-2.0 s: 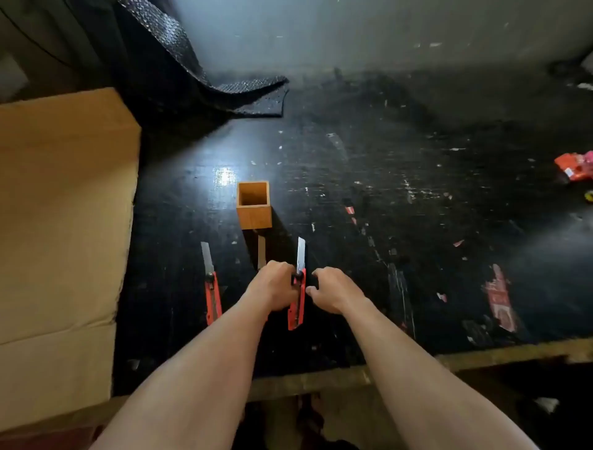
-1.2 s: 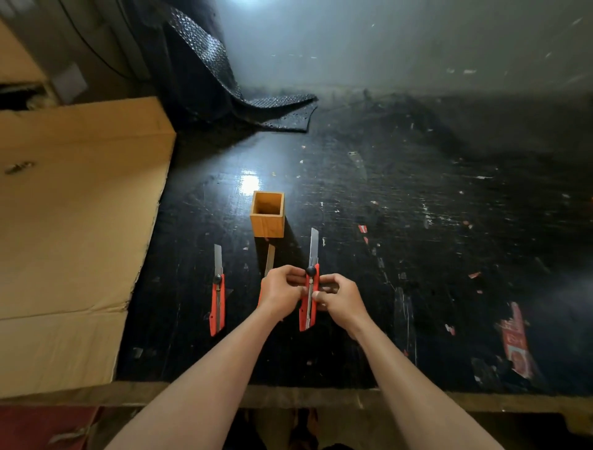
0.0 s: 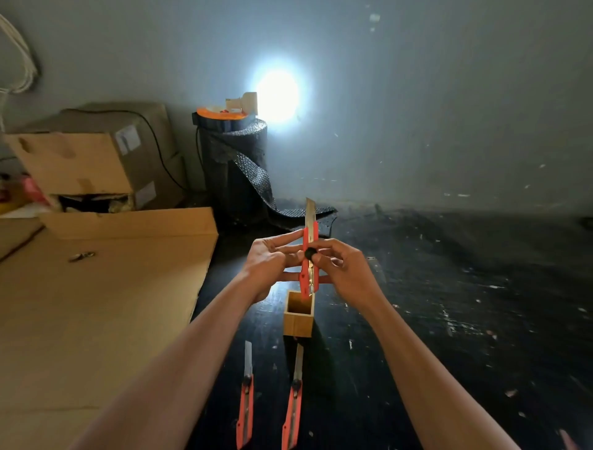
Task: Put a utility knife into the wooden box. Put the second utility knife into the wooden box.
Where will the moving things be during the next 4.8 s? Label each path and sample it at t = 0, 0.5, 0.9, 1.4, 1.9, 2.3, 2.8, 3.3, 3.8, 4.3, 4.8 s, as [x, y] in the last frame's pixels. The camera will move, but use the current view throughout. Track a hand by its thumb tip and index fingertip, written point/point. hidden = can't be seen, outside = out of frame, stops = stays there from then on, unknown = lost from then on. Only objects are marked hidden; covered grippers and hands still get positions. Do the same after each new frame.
red utility knife: [309, 255] [312, 251] [315, 246] [317, 245] [312, 246] [307, 257] [305, 275] [304, 286] [307, 301] stops
red utility knife: [294, 406] [294, 406] [294, 406] [294, 406] [294, 406] [294, 406] [294, 406] [294, 406] [294, 406] [293, 407] [302, 363]
left hand: [302, 257]/[308, 235] [305, 251]/[305, 231] [306, 245]/[308, 225] [307, 246]/[310, 223] [303, 250]/[305, 226] [299, 265]/[300, 250] [300, 307]/[289, 284] [298, 309]/[292, 289] [294, 339]/[288, 319] [292, 399]/[292, 385] [295, 364]/[298, 347]
right hand: [315, 253]/[309, 243] [315, 274]/[310, 262] [310, 270]/[311, 254] [309, 267]/[316, 256] [308, 275]/[308, 261] [305, 253]/[308, 249] [309, 277]/[309, 276] [312, 285]/[312, 282] [311, 321]/[314, 314] [297, 402]/[298, 389] [307, 365]/[306, 350]

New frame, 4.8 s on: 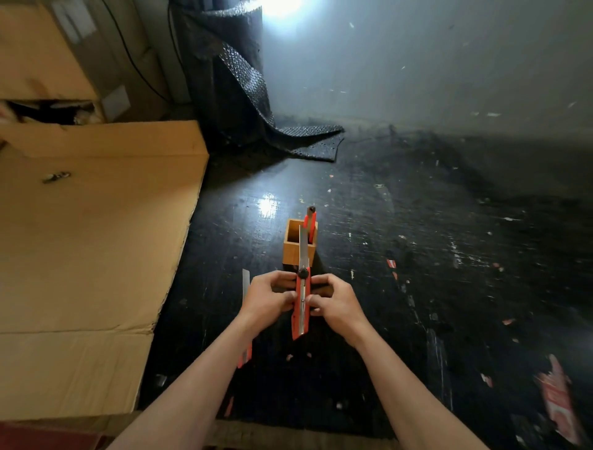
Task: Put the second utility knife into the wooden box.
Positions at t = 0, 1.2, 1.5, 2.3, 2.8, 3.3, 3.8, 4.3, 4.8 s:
red utility knife: [302, 295] [325, 188] [324, 192] [325, 184] [333, 174] [335, 173] [326, 181] [319, 196] [299, 214]
left hand: [295, 296]/[298, 279] [316, 192]/[324, 164] [315, 198]/[324, 169] [318, 188]/[321, 160] [323, 180]/[329, 149] [325, 176]/[330, 146] [317, 187]/[322, 157] [297, 207]/[298, 191] [297, 239]/[286, 216]
right hand: [308, 297]/[307, 283] [328, 173]/[324, 162] [327, 191]/[326, 183] [326, 221]/[321, 204] [323, 209]/[331, 195] [331, 210]/[327, 188] [321, 210]/[325, 194] [320, 194]/[321, 187] [300, 202]/[301, 200]

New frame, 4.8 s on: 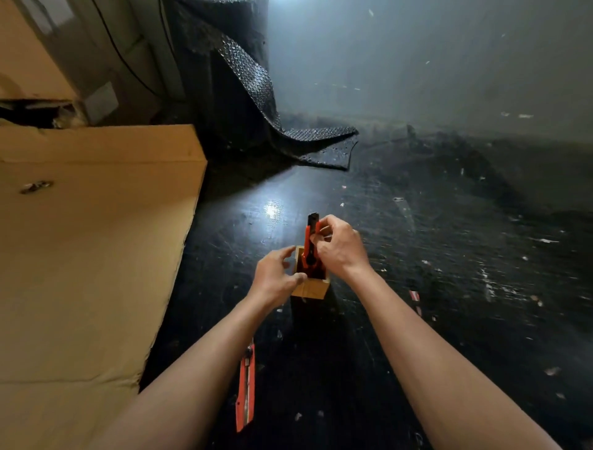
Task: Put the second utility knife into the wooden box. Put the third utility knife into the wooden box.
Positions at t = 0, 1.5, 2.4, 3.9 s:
red utility knife: [311, 244] [306, 257] stops
red utility knife: [246, 380] [243, 385] [290, 321] [354, 248]
left hand: [309, 276]/[296, 244] [242, 377]/[238, 359] [283, 326]/[286, 300] [333, 259]/[342, 216]
right hand: [313, 233]/[314, 230] [256, 371]/[256, 365] [294, 331]/[298, 304] [351, 262]/[347, 250]

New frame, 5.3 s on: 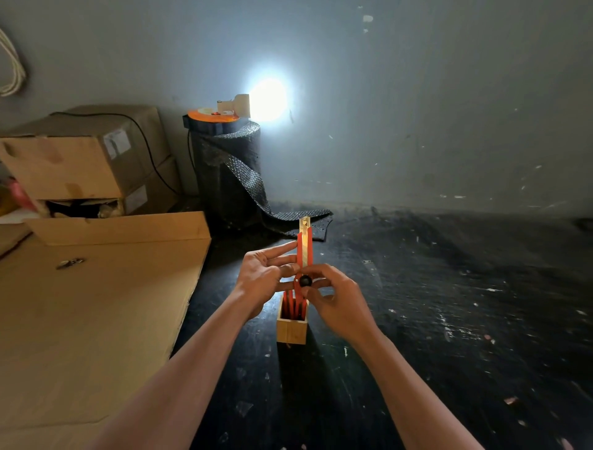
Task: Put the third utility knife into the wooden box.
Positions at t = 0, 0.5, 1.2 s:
red utility knife: [305, 259] [303, 260] [302, 283]
left hand: [298, 268]/[300, 245] [296, 272]/[297, 249] [291, 316]/[280, 296]

